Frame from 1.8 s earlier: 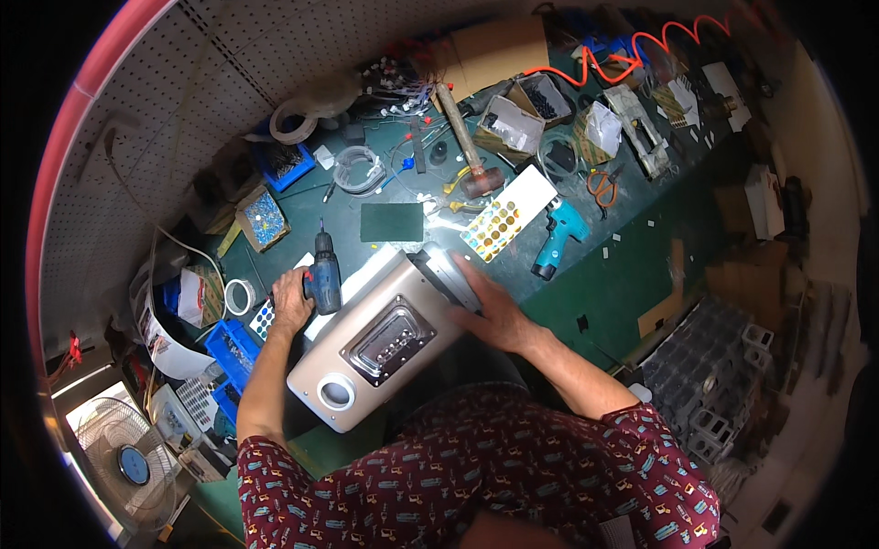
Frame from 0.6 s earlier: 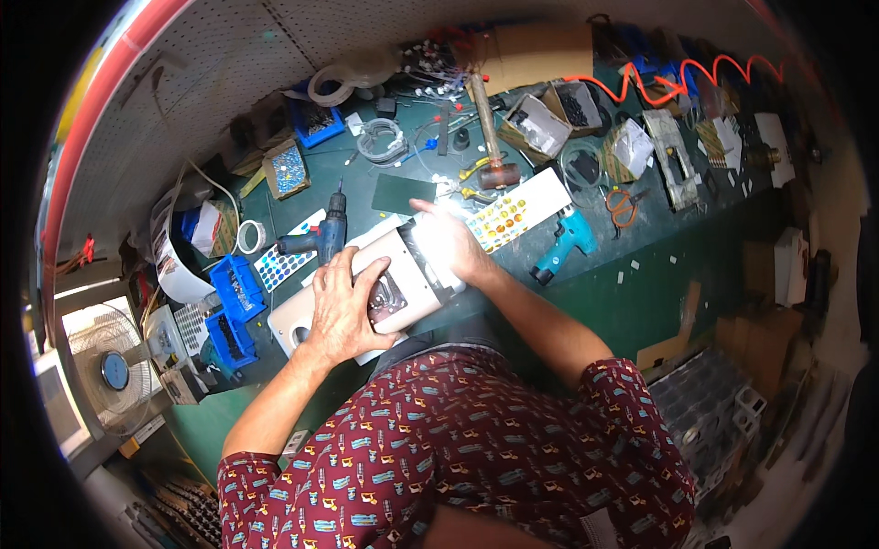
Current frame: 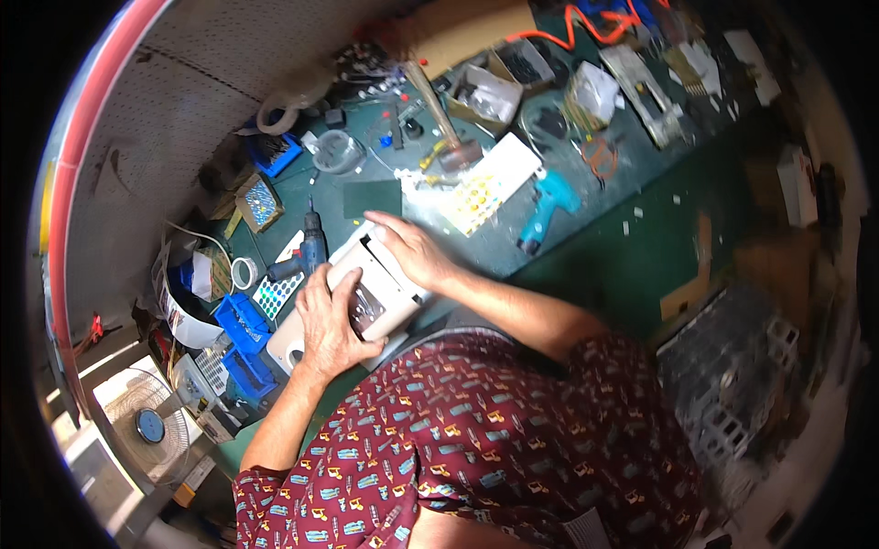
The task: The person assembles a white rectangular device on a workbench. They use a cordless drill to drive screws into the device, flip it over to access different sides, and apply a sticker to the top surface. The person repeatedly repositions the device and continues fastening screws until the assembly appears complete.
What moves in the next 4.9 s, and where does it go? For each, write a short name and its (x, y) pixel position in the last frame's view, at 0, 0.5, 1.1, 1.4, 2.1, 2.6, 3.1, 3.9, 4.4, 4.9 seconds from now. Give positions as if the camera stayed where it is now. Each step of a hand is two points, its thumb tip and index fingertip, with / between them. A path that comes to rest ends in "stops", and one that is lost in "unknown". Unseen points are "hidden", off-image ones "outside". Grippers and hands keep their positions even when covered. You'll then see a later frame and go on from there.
dark blue cordless drill: (309, 250) (309, 250) (309, 250) (309, 250) (309, 250) (321, 256) (286, 266) (297, 321) (293, 314) (299, 294)
left hand: (377, 344)/(354, 270) (399, 355)/(390, 304) (390, 347)/(365, 274) (387, 342)/(363, 266) (390, 339)/(358, 257) (306, 282)/(304, 243) (285, 284)/(275, 253) (317, 349)/(309, 340) (313, 343)/(303, 333) (306, 330)/(301, 318)
right hand: (382, 232)/(372, 216) (405, 312)/(406, 239) (386, 265)/(390, 225) (383, 250)/(386, 217) (381, 277)/(388, 217) (381, 282)/(390, 220) (376, 281)/(383, 221) (369, 280)/(376, 222) stops

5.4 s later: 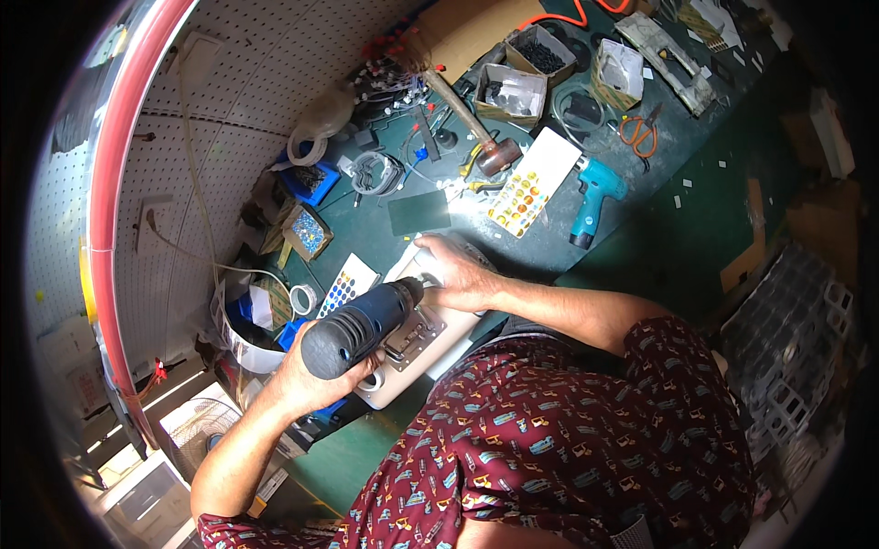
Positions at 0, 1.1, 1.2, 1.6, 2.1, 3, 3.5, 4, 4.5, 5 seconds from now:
white-gold rectangular device: (418, 329) (413, 324) (413, 324) (413, 324) (413, 324) (413, 324) (413, 324) (413, 324) (413, 324) (407, 310)
dark blue cordless drill: (358, 328) (332, 391) (330, 413) (354, 452) (340, 447) (394, 418) (394, 413) (399, 416) (405, 413) (387, 380)
small silver screw: hidden hidden hidden hidden hidden (469, 342) (475, 341) (461, 331) (457, 333) (457, 307)
left hand: (378, 361)/(371, 350) (363, 406)/(348, 391) (362, 421)/(349, 415) (379, 448)/(352, 432) (361, 450)/(355, 444) (420, 436)/(410, 419) (424, 434)/(416, 412) (428, 425)/(418, 417) (418, 418)/(408, 403) (408, 400)/(396, 385)
right hand: (424, 297)/(421, 239) (397, 244)/(391, 224) (353, 241)/(350, 234) (329, 230)/(328, 227) (308, 232)/(308, 227) (475, 340)/(468, 338) (480, 334)/(471, 334) (469, 320)/(459, 326) (464, 324)/(452, 331) (460, 320)/(468, 271)

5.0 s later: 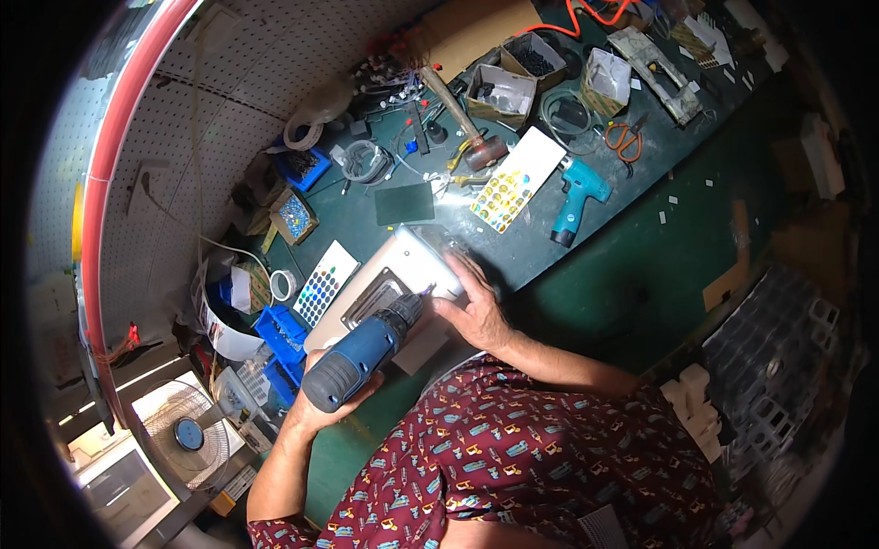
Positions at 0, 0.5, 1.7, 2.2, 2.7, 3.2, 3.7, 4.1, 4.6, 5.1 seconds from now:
white-gold rectangular device: (385, 294) (397, 283) (406, 299) (450, 273) (443, 275) (381, 314) (395, 304) (397, 303) stops
dark blue cordless drill: (357, 355) (362, 336) (270, 380) (355, 353) (354, 357) (303, 416) (301, 415) (296, 410) (279, 393) (279, 396)
left hand: (377, 379)/(366, 362) (370, 373)/(367, 351) (295, 384)/(278, 375) (365, 373)/(343, 359) (364, 373)/(343, 361) (320, 426)/(298, 410) (324, 426)/(305, 416) (312, 423)/(290, 409) (284, 417)/(276, 396) (289, 420)/(274, 398)
right hand: (436, 304)/(448, 254) (437, 301)/(447, 255) (484, 222)/(474, 217) (483, 196)/(472, 211) (485, 176)/(482, 179) (341, 363)/(315, 316) (355, 360)/(318, 323) (354, 360)/(318, 324) (351, 362)/(315, 330) (351, 360)/(317, 332)

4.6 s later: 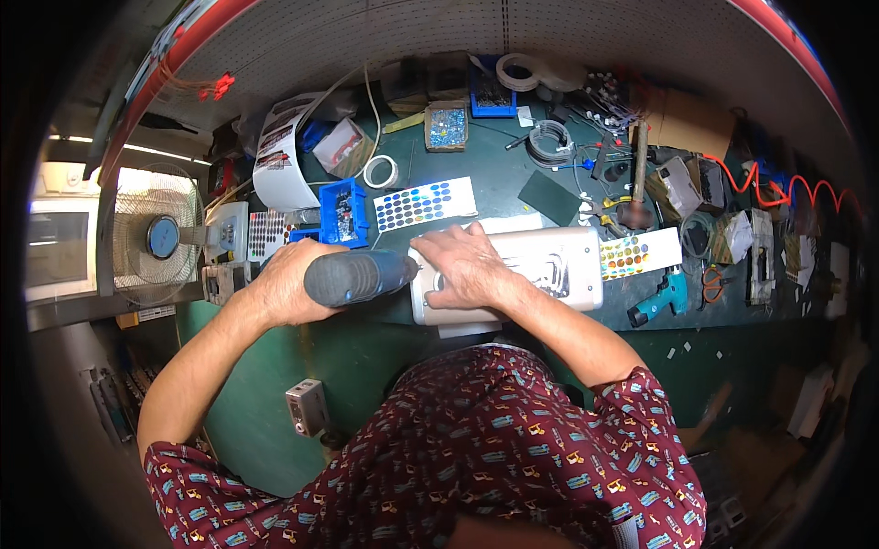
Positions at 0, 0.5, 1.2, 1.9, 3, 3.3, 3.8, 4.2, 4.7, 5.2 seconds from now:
white-gold rectangular device: (508, 274) (507, 276) (506, 276) (506, 279) (505, 270) (505, 272) (505, 271) (503, 270) (505, 272) (535, 293)
dark blue cordless drill: (357, 276) (352, 279) (354, 279) (357, 281) (356, 295) (353, 289) (357, 290) (354, 280) (377, 285) (381, 284)
left hand: (343, 305)/(348, 276) (345, 311)/(342, 277) (352, 314)/(347, 289) (360, 315)/(358, 296) (350, 323)/(347, 294) (364, 315)/(353, 290) (360, 318)/(362, 288) (369, 312)/(369, 280) (370, 307)/(358, 279) (402, 282)/(403, 262)
right hand: (438, 295)/(421, 241) (438, 294)/(418, 243) (435, 284)/(421, 243) (424, 253)/(430, 249) (418, 260)/(424, 256) (416, 261)/(422, 256) (415, 260)/(423, 255) (415, 258)/(423, 254) (568, 157)/(562, 165) (608, 244)/(595, 241)

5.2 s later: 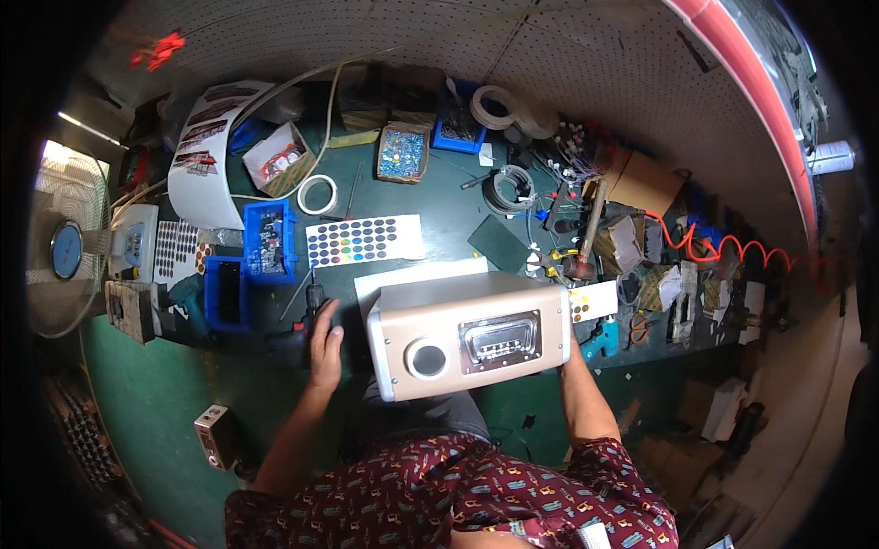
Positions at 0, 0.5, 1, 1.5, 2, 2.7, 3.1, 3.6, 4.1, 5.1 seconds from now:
white-gold rectangular device: (470, 335) (453, 382) (432, 335) (423, 313) (402, 305) (410, 297) (434, 298) (442, 299) (440, 294) (446, 301)
left hand: (335, 330)/(334, 306) (364, 355)/(377, 339) (373, 301)/(391, 300) (344, 324)/(355, 320) (361, 384)/(358, 400) (369, 397)/(365, 380) (386, 403)/(370, 374) (382, 363)/(372, 344) (392, 365)/(382, 345) (392, 370)/(373, 358)
right hand: (549, 290)/(536, 287) (542, 326)/(524, 319) (512, 292)/(491, 303) (521, 303)/(502, 302) (488, 367)/(505, 334) (487, 350)/(509, 321) (425, 383)/(399, 346) (430, 374)/(397, 347) (429, 381)/(410, 337) (438, 375)/(407, 347)

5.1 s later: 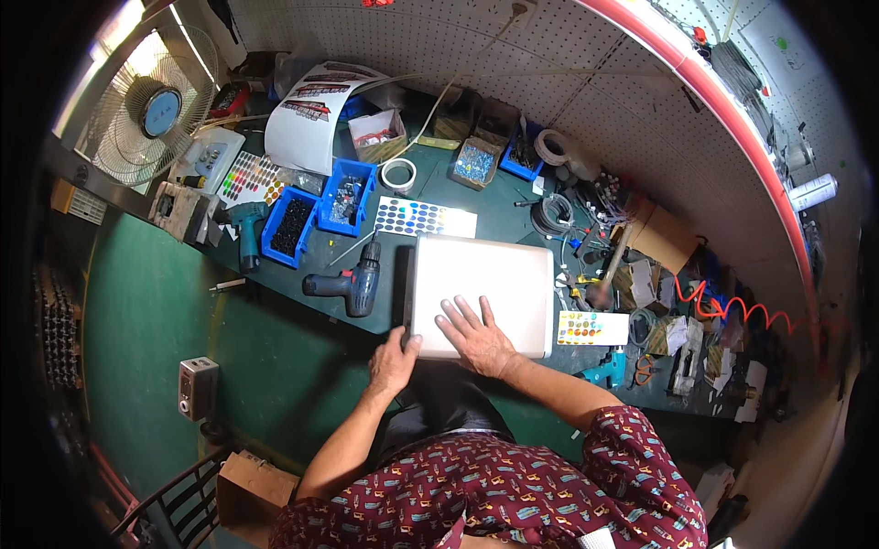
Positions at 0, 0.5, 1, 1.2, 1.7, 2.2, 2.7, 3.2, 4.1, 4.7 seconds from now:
dark blue cordless drill: (357, 284) (357, 284) (357, 284) (357, 284) (357, 284) (357, 284) (357, 284) (357, 284) (359, 284) (348, 325)
left hand: (419, 338)/(402, 328) (422, 224)/(412, 204) (429, 349)/(398, 319) (432, 342)/(402, 310) (429, 340)/(404, 311) (422, 347)/(401, 316) (421, 364)/(398, 332) (424, 358)/(401, 326) (332, 304)/(349, 269) (362, 345)/(357, 319)
right hand: (460, 355)/(441, 318) (457, 356)/(437, 324) (444, 359)/(435, 313) (371, 370)/(370, 299) (455, 364)/(453, 313) (455, 301)/(454, 278) (476, 167)/(473, 162) (485, 176)/(481, 174) (428, 301)/(425, 301) (428, 297)/(419, 296)

